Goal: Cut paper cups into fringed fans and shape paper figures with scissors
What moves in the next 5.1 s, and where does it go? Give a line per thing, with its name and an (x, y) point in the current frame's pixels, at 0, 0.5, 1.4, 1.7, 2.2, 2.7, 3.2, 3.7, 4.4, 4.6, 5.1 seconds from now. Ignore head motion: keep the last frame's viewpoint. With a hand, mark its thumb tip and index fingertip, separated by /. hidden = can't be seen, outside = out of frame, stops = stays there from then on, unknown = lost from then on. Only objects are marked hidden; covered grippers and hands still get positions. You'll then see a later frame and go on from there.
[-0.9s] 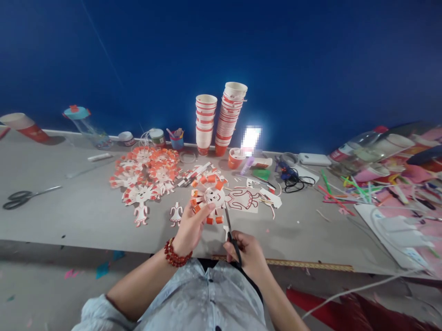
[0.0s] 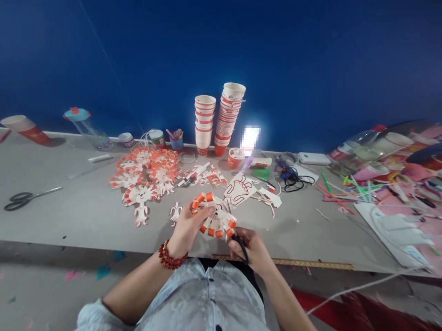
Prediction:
black-handled scissors: (235, 236) (237, 236) (239, 236) (239, 236) (240, 235) (240, 234) (239, 236) (238, 235) (239, 236) (238, 239) (261, 233)
right hand: (229, 241)/(233, 248) (226, 241)/(232, 247) (228, 238)/(240, 247) (229, 239)/(245, 245) (229, 242)/(245, 246) (228, 241)/(245, 245) (232, 244)/(237, 249) (226, 242)/(240, 247) (230, 242)/(235, 247) (231, 244)/(233, 249) (242, 236)/(246, 239)

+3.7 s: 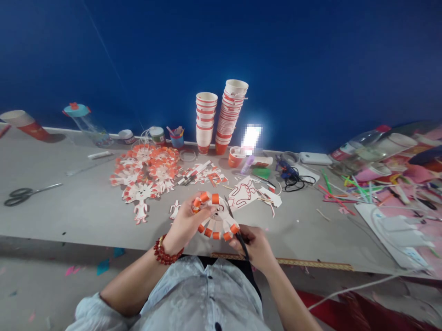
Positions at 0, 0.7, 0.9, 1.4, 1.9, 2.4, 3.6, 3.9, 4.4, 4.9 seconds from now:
black-handled scissors: (238, 234) (238, 235) (238, 238) (261, 233) (255, 215) (247, 217) (237, 223) stops
right hand: (226, 240)/(240, 246) (230, 241)/(235, 246) (231, 243)/(233, 248) (242, 235)/(246, 239) (239, 212)/(241, 211) (234, 221)/(236, 219) (240, 231)/(239, 231) (238, 231)/(239, 231) (242, 231)/(241, 231) (243, 228)/(244, 232)

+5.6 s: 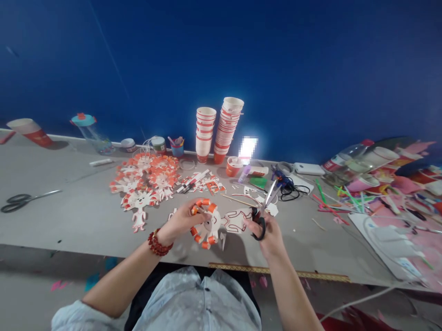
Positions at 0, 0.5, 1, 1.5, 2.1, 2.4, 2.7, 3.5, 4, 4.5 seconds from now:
black-handled scissors: (262, 211) (250, 222) (247, 227) (229, 244) (224, 239) (225, 238) (225, 238) (225, 238) (226, 238) (227, 240)
paper figure with orange fringed head: (218, 222) (217, 202) (209, 202) (204, 197) stops
left hand: (212, 214)/(213, 204) (212, 229)/(212, 207) (215, 218)/(218, 216) (212, 215)/(211, 214) stops
right hand: (244, 217)/(248, 217) (233, 217)/(238, 226) (230, 224)/(233, 225) (224, 253)/(221, 259) (218, 246)/(218, 252) (219, 243)/(219, 250) (219, 241)/(219, 248) (219, 241)/(219, 248) (219, 242)/(222, 251) (222, 247)/(227, 256)

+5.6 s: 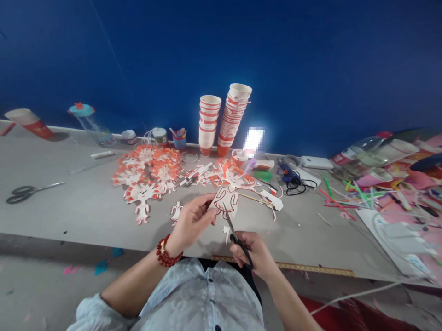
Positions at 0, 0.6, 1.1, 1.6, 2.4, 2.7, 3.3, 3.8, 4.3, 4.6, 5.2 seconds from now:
paper figure with orange fringed head: (229, 188) (231, 189) (231, 189) (229, 188) (227, 186) (226, 186) (221, 187) (216, 189) (214, 189) (210, 194) (204, 204)
left hand: (218, 208)/(222, 197) (218, 209)/(223, 197) (219, 208)/(223, 197) (219, 210)/(222, 199) (219, 211)/(221, 201) (218, 211)/(219, 200) (216, 206)/(216, 204) (219, 210)/(218, 208) (218, 210)/(219, 205) (221, 212)/(221, 207) (224, 218)/(226, 210)
right hand: (229, 245)/(237, 254) (227, 246)/(237, 255) (227, 247)/(234, 253) (229, 247)/(232, 254) (228, 243)/(230, 253) (227, 243)/(231, 251) (224, 245)/(233, 252) (228, 247)/(232, 251) (227, 247)/(231, 251) stops

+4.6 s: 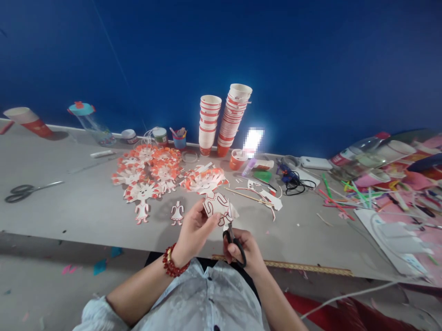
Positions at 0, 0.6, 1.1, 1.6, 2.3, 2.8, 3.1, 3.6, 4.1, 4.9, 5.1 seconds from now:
paper figure with orange fringed head: (210, 193) (204, 203) (204, 203) (204, 203) (206, 200) (210, 194) (213, 192) (222, 194) (225, 196) stops
left hand: (221, 211)/(221, 206) (224, 217)/(226, 209) (225, 217)/(228, 210) (223, 217)/(227, 211) (223, 217)/(226, 215) (221, 214)/(222, 214) (219, 212)/(220, 210) (218, 215)/(224, 208) (218, 217)/(226, 202) stops
right hand: (229, 247)/(226, 249) (234, 245)/(228, 250) (232, 243)/(228, 251) (229, 242)/(229, 248) (230, 241)/(233, 250) (227, 242)/(230, 249) (228, 245)/(234, 253) (236, 249)/(241, 258) (237, 249)/(242, 261) (235, 248)/(242, 257) (236, 248)/(242, 255)

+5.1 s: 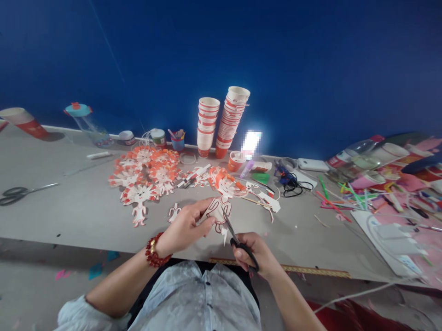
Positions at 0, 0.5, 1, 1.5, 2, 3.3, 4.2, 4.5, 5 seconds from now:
paper figure with orange fringed head: (224, 198) (223, 197) (224, 200) (223, 200) (222, 200) (220, 198) (220, 198) (218, 199) (215, 200)
left hand: (214, 220)/(225, 202) (214, 218)/(223, 202) (214, 222)/(222, 202) (214, 222)/(219, 200) (215, 223)/(218, 201) (219, 222)/(223, 212) (220, 223)/(224, 212) (216, 217)/(218, 208) (213, 209)/(211, 209)
right hand: (234, 252)/(240, 258) (232, 251)/(240, 258) (230, 254)/(238, 258) (228, 252)/(239, 256) (228, 252)/(232, 257) (226, 248)/(221, 252) (225, 247)/(221, 251) (224, 248)/(231, 256) (225, 254)/(224, 259)

